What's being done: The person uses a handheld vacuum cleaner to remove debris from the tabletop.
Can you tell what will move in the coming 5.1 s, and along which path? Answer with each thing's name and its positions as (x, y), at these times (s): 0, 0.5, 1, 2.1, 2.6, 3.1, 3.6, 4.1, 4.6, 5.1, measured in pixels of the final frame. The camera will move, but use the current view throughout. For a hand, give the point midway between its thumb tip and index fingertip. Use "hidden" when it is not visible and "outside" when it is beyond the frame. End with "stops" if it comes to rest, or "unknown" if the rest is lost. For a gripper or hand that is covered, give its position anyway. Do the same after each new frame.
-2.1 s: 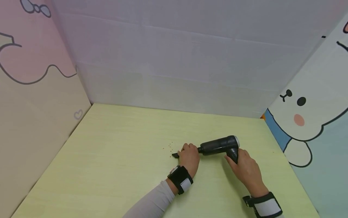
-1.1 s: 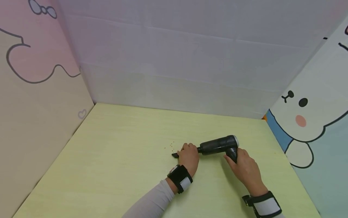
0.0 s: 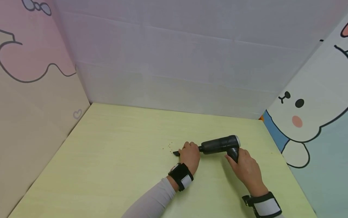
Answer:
black handheld vacuum cleaner: (218, 145) (218, 144) (218, 144) (216, 143) (216, 142) (216, 142) (216, 141) (216, 139) stops
right hand: (232, 156) (232, 155) (231, 154) (229, 154) (229, 154) (229, 153) (229, 152) (228, 151) stops

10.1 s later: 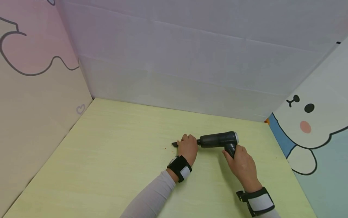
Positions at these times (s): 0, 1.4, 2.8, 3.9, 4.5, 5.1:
black handheld vacuum cleaner: (216, 140) (216, 141) (219, 145) (219, 147) (217, 146) (216, 144)
left hand: (191, 143) (191, 144) (192, 149) (192, 150) (190, 149) (189, 147)
right hand: (229, 152) (229, 154) (232, 158) (232, 160) (230, 158) (228, 156)

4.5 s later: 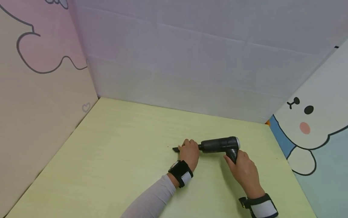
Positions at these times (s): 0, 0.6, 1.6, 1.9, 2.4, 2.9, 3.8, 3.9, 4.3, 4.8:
black handheld vacuum cleaner: (218, 145) (217, 143) (215, 141) (214, 140) stops
left hand: (192, 148) (191, 146) (189, 144) (189, 143) stops
right hand: (231, 157) (229, 155) (227, 153) (226, 153) stops

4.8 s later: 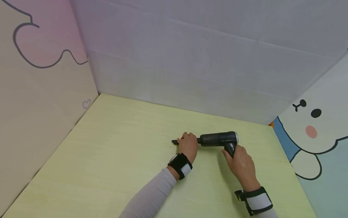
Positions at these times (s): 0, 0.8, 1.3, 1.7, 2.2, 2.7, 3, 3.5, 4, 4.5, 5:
black handheld vacuum cleaner: (216, 139) (217, 142) (217, 142) (217, 144) (218, 146) (219, 148) (218, 149) (218, 151) (219, 151) (219, 152) (222, 151)
left hand: (191, 141) (190, 143) (191, 144) (190, 145) (191, 147) (191, 149) (191, 150) (191, 152) (191, 154) (192, 153) (194, 154)
right hand: (229, 152) (229, 154) (230, 156) (230, 157) (230, 160) (231, 162) (232, 163) (232, 164) stops

